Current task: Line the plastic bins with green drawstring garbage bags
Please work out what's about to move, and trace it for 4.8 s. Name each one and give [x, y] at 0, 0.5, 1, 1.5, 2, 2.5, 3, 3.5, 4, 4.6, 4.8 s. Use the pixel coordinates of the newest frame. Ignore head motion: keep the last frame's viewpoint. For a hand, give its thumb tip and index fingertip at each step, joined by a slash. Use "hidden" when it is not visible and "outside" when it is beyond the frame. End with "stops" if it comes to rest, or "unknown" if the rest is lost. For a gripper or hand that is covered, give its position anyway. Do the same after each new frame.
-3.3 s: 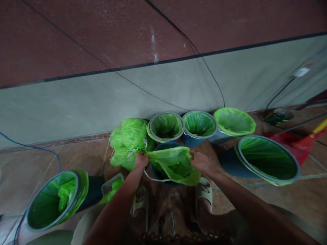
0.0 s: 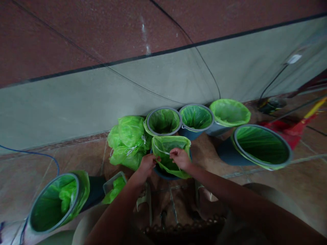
filled green drawstring garbage bag: [171, 155] [172, 154] [171, 157] [170, 157] [168, 158] [164, 160] [171, 161] [173, 159] [173, 163] [171, 162] [170, 161]
left hand: [158, 157]/[159, 157] [161, 160]/[161, 158] [155, 157]/[156, 152] [140, 144]/[139, 139] [158, 144]/[158, 137] [161, 135]/[163, 129] [173, 148]/[178, 150] [173, 150]/[174, 141] [172, 148]/[173, 154] [168, 145]/[170, 149] [168, 148]/[170, 148]
right hand: [169, 154]/[169, 155] [166, 162]/[164, 166] unknown

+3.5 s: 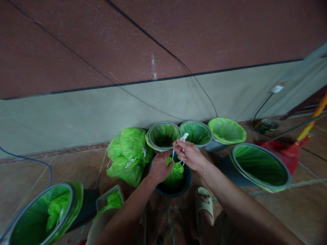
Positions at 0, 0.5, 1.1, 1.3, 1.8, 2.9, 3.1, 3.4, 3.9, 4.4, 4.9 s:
filled green drawstring garbage bag: [174, 173] [174, 177] [171, 176] stops
left hand: [174, 164]/[175, 155] [173, 162]/[174, 168] [169, 158]/[171, 163] [169, 161]/[171, 162] [167, 159]/[171, 160] [164, 155]/[163, 159] [165, 151]/[163, 160] [174, 165]/[173, 161] [171, 157]/[170, 161] [169, 159]/[166, 158] [167, 159]/[173, 155]
right hand: [176, 139]/[174, 145] [177, 138]/[176, 138] [173, 161]/[171, 163] [175, 164]/[175, 170] [170, 159]/[165, 161] [173, 153]/[173, 155] [173, 158]/[174, 161] [169, 161]/[176, 165] [171, 151]/[168, 151] [170, 163]/[171, 165] [170, 158]/[171, 161]

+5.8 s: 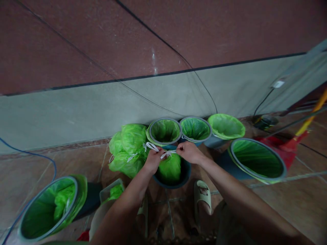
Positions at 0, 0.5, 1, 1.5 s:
left hand: [167, 150]/[164, 153] [161, 149]/[158, 145] [181, 170]/[177, 154] [166, 149]/[168, 153]
right hand: [178, 151]/[177, 155] [173, 159]/[170, 159] [172, 144]/[173, 149] [169, 165]/[166, 142]

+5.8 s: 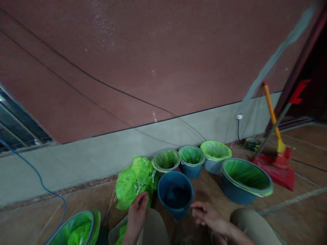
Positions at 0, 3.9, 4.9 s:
left hand: [147, 196]/[148, 194] [162, 187]/[155, 180] [162, 191]/[158, 181]

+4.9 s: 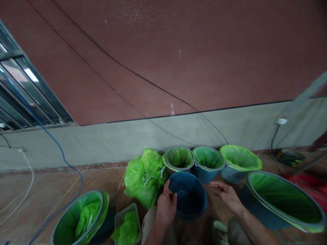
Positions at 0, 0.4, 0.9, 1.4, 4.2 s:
empty green drawstring garbage bag: [127, 228] [127, 228] [127, 228] [127, 228] [181, 189]
left hand: [174, 194]/[169, 181] [174, 194]/[169, 181] [173, 195]/[168, 181] [173, 195]/[168, 180] [181, 189]/[171, 171]
right hand: [212, 190]/[210, 185] [213, 190]/[209, 185] [206, 168]/[206, 161] [203, 176]/[204, 169] [192, 163]/[182, 169]

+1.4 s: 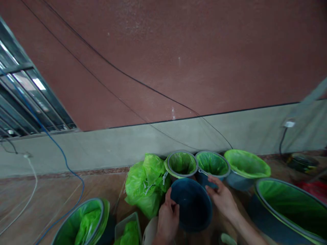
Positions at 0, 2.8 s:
empty green drawstring garbage bag: [129, 234] [183, 200]
left hand: [175, 205]/[170, 188] [183, 199]/[172, 178]
right hand: [206, 184]/[207, 175] [194, 170]/[183, 176]

